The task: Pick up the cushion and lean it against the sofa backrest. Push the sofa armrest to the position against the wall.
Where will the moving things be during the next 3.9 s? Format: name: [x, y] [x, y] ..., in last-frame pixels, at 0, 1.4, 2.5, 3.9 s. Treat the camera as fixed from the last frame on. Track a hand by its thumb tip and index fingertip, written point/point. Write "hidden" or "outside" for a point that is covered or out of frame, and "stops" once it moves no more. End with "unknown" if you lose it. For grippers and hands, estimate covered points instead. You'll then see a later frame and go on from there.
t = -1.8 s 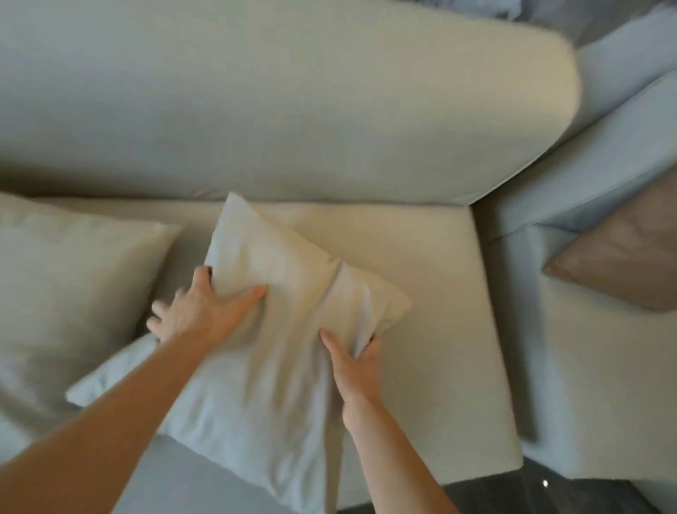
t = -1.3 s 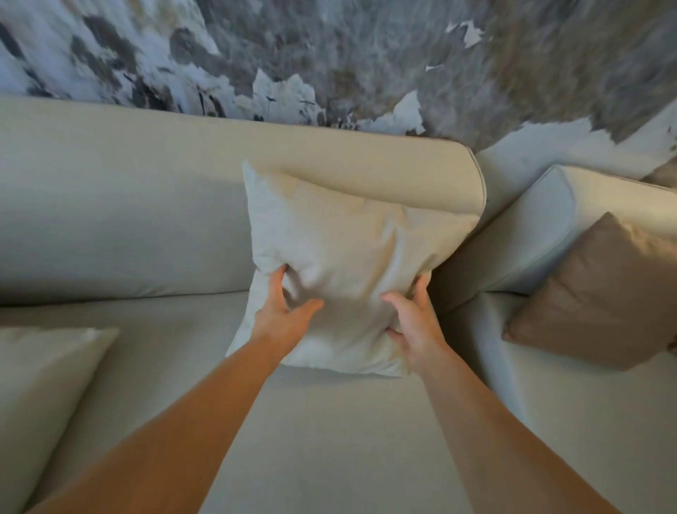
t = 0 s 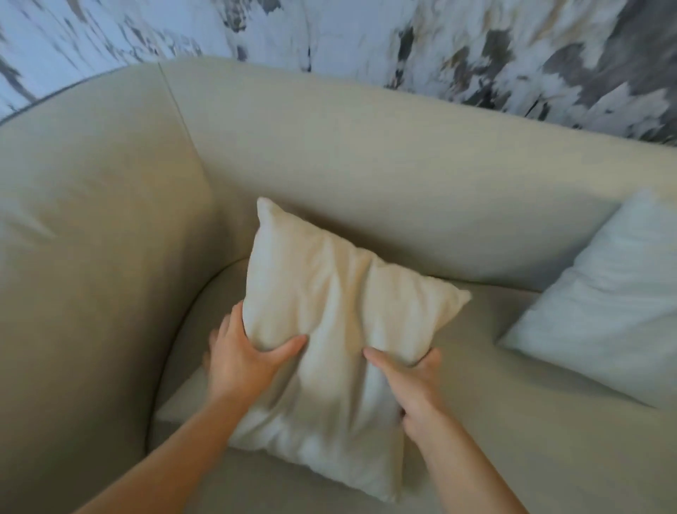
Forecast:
cream cushion: [323, 350] [399, 238] stops
cream sofa section with curved armrest: [481, 339] [481, 339] [481, 339] [413, 382]

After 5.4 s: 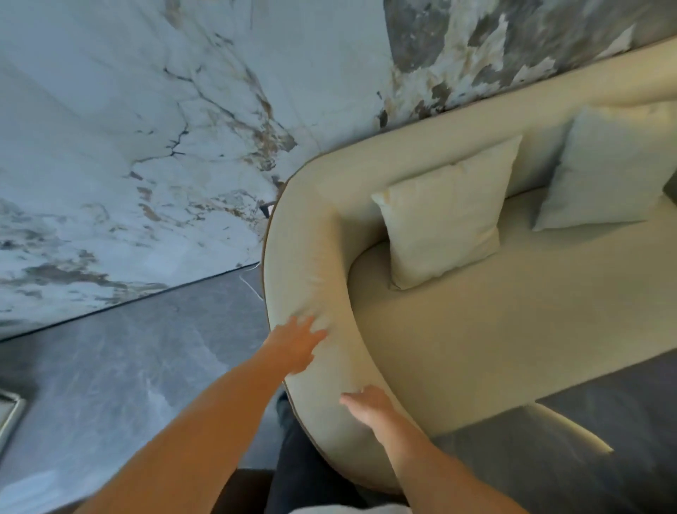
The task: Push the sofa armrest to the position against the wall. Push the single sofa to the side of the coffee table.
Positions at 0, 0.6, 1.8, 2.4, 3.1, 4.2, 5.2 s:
cream sofa section with curved armrest: [497, 281] [467, 259] [406, 274] [396, 267] [437, 250] [374, 368] [374, 368]
brown leather armchair: [238, 495] [238, 495] hidden hidden hidden outside outside
left hand: [311, 351]/[325, 324] [299, 314]/[332, 290] [302, 290]/[324, 273] [296, 276]/[315, 263] [334, 250]/[353, 241] outside outside
right hand: [342, 393]/[363, 394] [321, 360]/[350, 367] [312, 340]/[347, 346] [323, 327]/[354, 330] [361, 304]/[395, 308] outside outside

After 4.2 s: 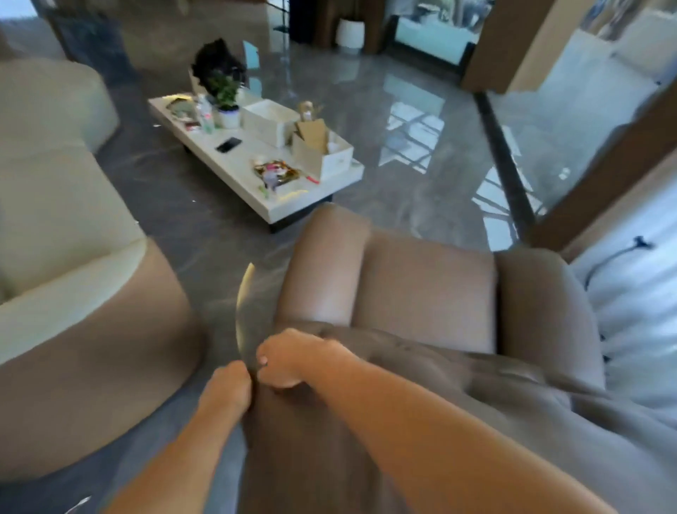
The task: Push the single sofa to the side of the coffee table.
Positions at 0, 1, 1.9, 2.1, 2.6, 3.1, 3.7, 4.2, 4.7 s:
brown leather armchair: [434, 355] [515, 414] [620, 411] [626, 393] [634, 376] [654, 392] [657, 383] outside outside
left hand: [240, 375]/[238, 380] [395, 444]/[377, 417] outside [661, 498]/outside outside/[641, 495] outside outside outside outside
right hand: [262, 365]/[269, 359] [536, 479]/[506, 466] outside/[672, 450] outside outside outside outside outside outside

